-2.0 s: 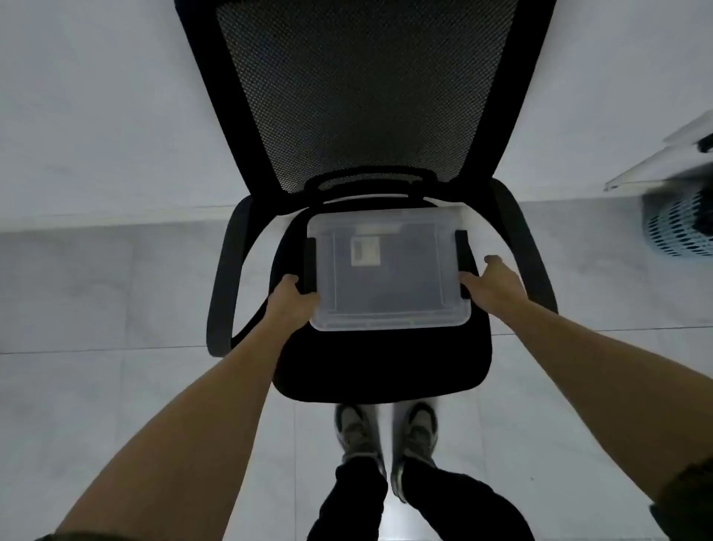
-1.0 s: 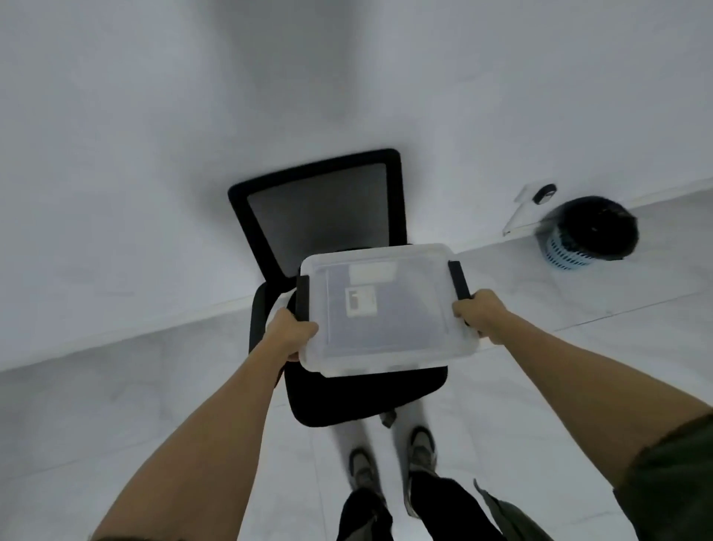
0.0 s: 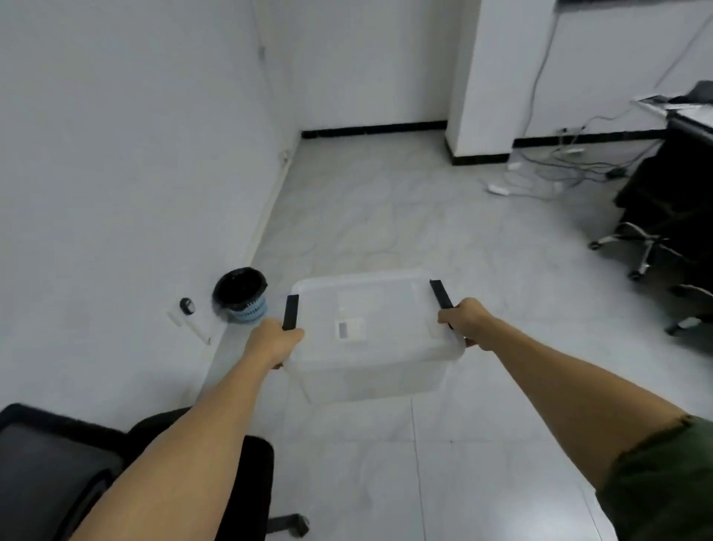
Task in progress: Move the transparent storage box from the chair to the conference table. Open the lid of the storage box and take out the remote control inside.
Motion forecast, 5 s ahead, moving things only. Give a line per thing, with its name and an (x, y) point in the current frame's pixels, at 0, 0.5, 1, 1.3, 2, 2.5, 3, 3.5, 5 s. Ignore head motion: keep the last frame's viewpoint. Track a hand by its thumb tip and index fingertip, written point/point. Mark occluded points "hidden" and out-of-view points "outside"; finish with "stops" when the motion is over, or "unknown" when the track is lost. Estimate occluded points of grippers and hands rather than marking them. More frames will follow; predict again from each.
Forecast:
transparent storage box with black latches: (373, 340) (692, 321) outside outside outside outside outside outside outside
transparent box lid: (372, 319) (700, 301) outside outside outside outside outside outside outside
small white remote control with display: (351, 329) (656, 304) outside outside outside outside outside outside outside
left hand: (301, 336)/(295, 343) (612, 278)/(598, 278) outside outside outside outside outside outside outside
right hand: (441, 322)/(447, 326) outside outside outside unknown

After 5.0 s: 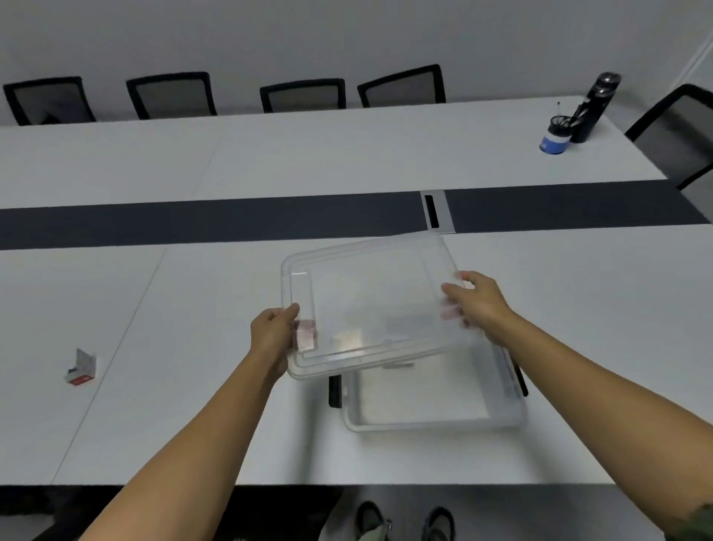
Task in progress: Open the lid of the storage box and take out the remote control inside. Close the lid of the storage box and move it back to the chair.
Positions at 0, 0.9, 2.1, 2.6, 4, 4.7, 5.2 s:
transparent box lid: (375, 303) (391, 283) (388, 285) (388, 285) (388, 285) (389, 287) (403, 267)
small white remote control with display: (396, 352) (396, 352) (396, 359) (430, 333) (558, 381) stops
left hand: (296, 308)/(295, 316) (351, 314)/(352, 321) (347, 331)/(340, 330) (348, 321)/(338, 315) (443, 316)/(435, 314) (347, 289)/(335, 299) (337, 253)/(332, 270)
right hand: (448, 284)/(452, 277) (439, 283)/(446, 282) (396, 372)/(398, 342) (419, 350)/(435, 323) (528, 311)/(545, 306) (432, 279)/(442, 288) (463, 252)/(471, 264)

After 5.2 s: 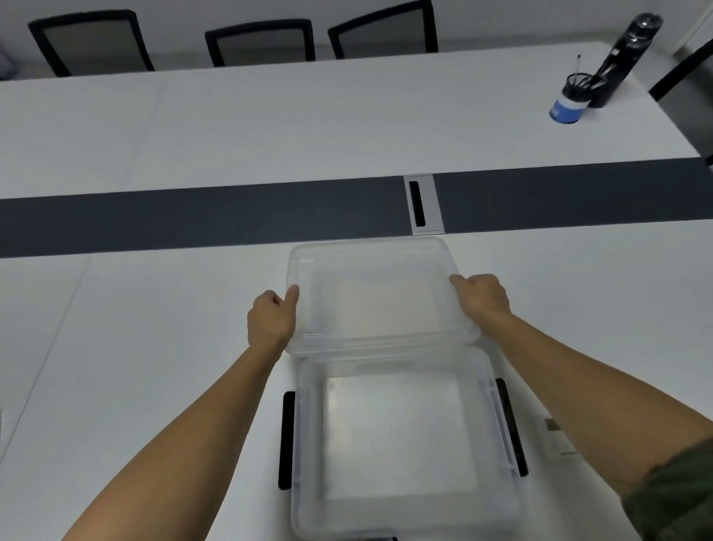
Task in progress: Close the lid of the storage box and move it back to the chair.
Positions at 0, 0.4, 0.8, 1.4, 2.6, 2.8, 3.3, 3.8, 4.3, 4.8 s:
transparent storage box with black latches: (403, 441) (403, 441) (403, 441) (398, 430) (386, 430) stops
transparent box lid: (379, 297) (406, 410) (404, 440) (398, 425) (391, 429) stops
small white remote control with display: (561, 437) (561, 437) (561, 437) (561, 437) (561, 437) (561, 437) (597, 410) outside (647, 267) (639, 261)
left hand: (291, 287)/(285, 311) (308, 410)/(294, 450) (307, 449)/(291, 469) (303, 430)/(292, 436) (553, 465)/(540, 439) (544, 477)/(534, 451) (556, 413)/(551, 400) (623, 364)/(609, 346) (634, 384)/(601, 326) (654, 387)/(598, 327)
right hand: (456, 278)/(465, 298) (498, 376)/(521, 412) (496, 425)/(513, 410) (491, 407)/(504, 415) (639, 491)/(650, 460) (591, 475)/(611, 447) (599, 439)/(616, 407) outside (671, 278)/(650, 248) (681, 280)/(669, 244)

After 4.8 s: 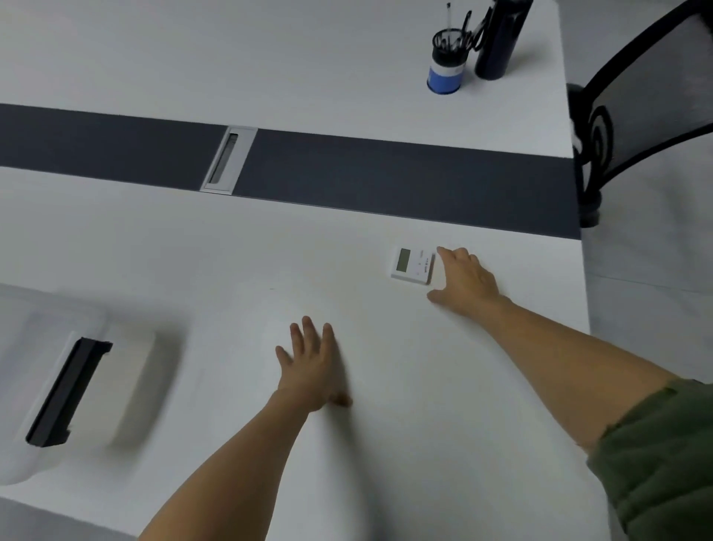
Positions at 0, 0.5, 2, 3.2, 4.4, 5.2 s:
small white remote control with display: (412, 264) (412, 264) (412, 264) (408, 259) (420, 236) (430, 242)
left hand: (347, 400)/(324, 325) (403, 427)/(394, 402) (530, 325)/(502, 321) (476, 339)/(454, 339) (418, 241)/(418, 247) (415, 290)/(410, 289)
right hand: (430, 294)/(442, 251) (528, 422)/(533, 395) (608, 236)/(586, 220) (431, 263)/(416, 251) (436, 222)/(433, 248) (459, 240)/(428, 238)

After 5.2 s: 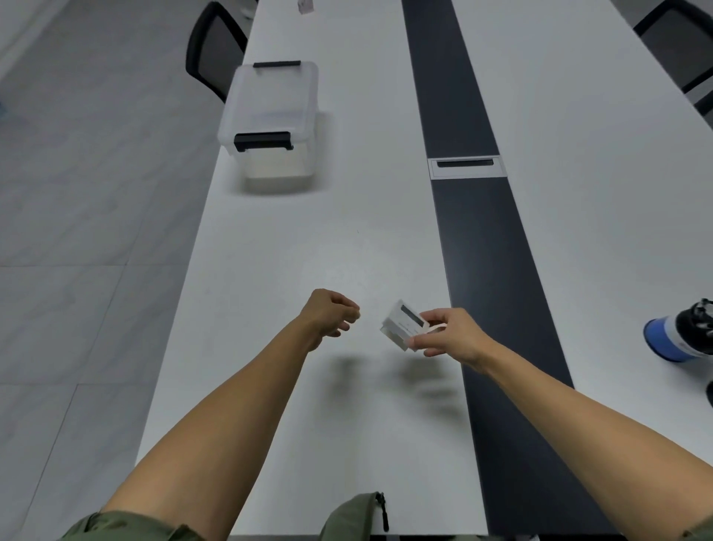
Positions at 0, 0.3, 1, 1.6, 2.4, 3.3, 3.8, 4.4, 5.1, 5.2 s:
small white remote control with display: (404, 325) (422, 326) (428, 339) (440, 329) (443, 326) (442, 327) (441, 326) (443, 326) (438, 303) (438, 298)
left hand: (355, 316)/(357, 314) (361, 343)/(359, 333) (409, 328)/(407, 326) (420, 316)/(425, 322) (425, 311)/(427, 321) (425, 311)/(425, 318) (419, 317)/(420, 321) (423, 324)/(426, 324) (424, 304)/(420, 299) (424, 300)/(419, 295)
right hand: (408, 346)/(411, 324) (431, 345)/(432, 311) (444, 329)/(438, 323) (458, 324)/(451, 319) (463, 333)/(457, 324) (462, 333)/(456, 325) (466, 333)/(459, 325) (464, 327)/(460, 321) (457, 304)/(454, 299) (456, 300)/(453, 295)

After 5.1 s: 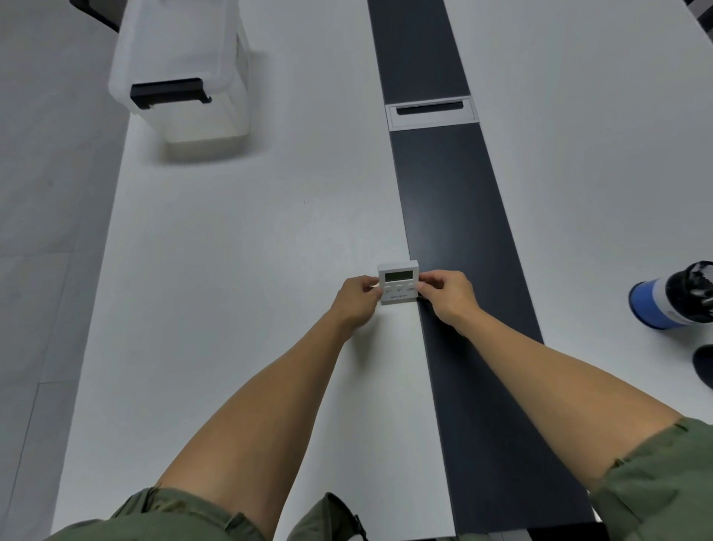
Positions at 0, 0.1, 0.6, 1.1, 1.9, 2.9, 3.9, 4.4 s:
small white remote control with display: (398, 282) (398, 277) (397, 262) stops
left hand: (379, 287)/(377, 279) (379, 282)/(376, 275) (378, 267)/(376, 258) (375, 266)/(372, 256) (340, 309)/(336, 301) outside outside outside
right hand: (419, 283)/(417, 276) (418, 278)/(416, 272) (416, 263)/(416, 258) (415, 263)/(417, 255) (418, 285)/(421, 278) outside outside outside/(3, 133)

